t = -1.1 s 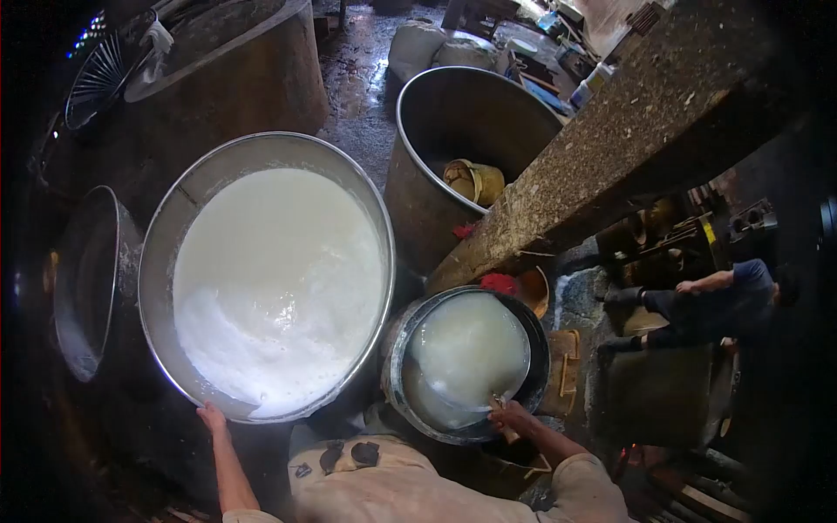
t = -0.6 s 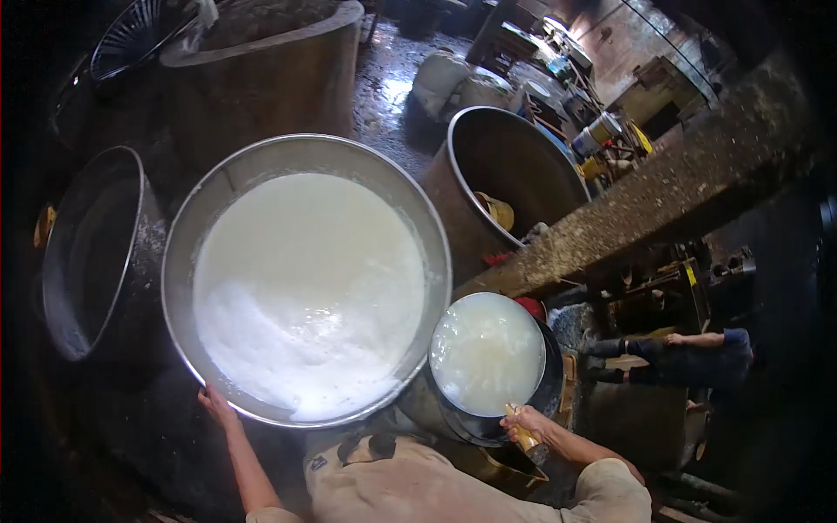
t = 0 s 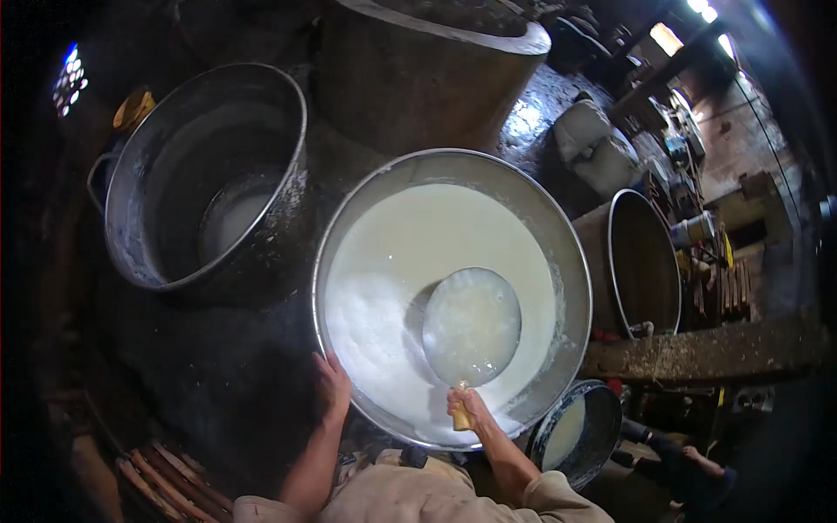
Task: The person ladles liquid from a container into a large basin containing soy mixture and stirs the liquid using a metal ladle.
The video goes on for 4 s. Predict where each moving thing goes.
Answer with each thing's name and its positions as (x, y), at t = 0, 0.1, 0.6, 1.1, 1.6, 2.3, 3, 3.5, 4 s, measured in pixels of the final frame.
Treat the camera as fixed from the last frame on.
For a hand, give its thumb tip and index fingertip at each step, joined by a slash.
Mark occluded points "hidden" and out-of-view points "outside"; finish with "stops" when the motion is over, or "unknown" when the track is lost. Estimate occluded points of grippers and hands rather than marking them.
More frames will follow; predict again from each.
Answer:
metal ladle with wooden handle: (471, 329) (454, 320) (444, 318) (499, 333) (556, 289) (387, 263) (459, 376) (542, 363) (492, 335)
left hand: (330, 355)/(315, 354) (329, 352)/(319, 353) (329, 351)/(323, 357) (329, 350)/(322, 352) (331, 352)/(324, 353) (237, 406)/(235, 407) (307, 307)/(313, 309) (319, 310)/(311, 306) (319, 309)/(309, 305)
right hand: (452, 393)/(452, 393) (435, 381)/(435, 381) (431, 372)/(431, 372) (497, 383)/(498, 384) (568, 350)/(581, 338) (411, 292)/(420, 283) (484, 393)/(489, 389) (571, 396)/(576, 383) (516, 370)/(520, 363)

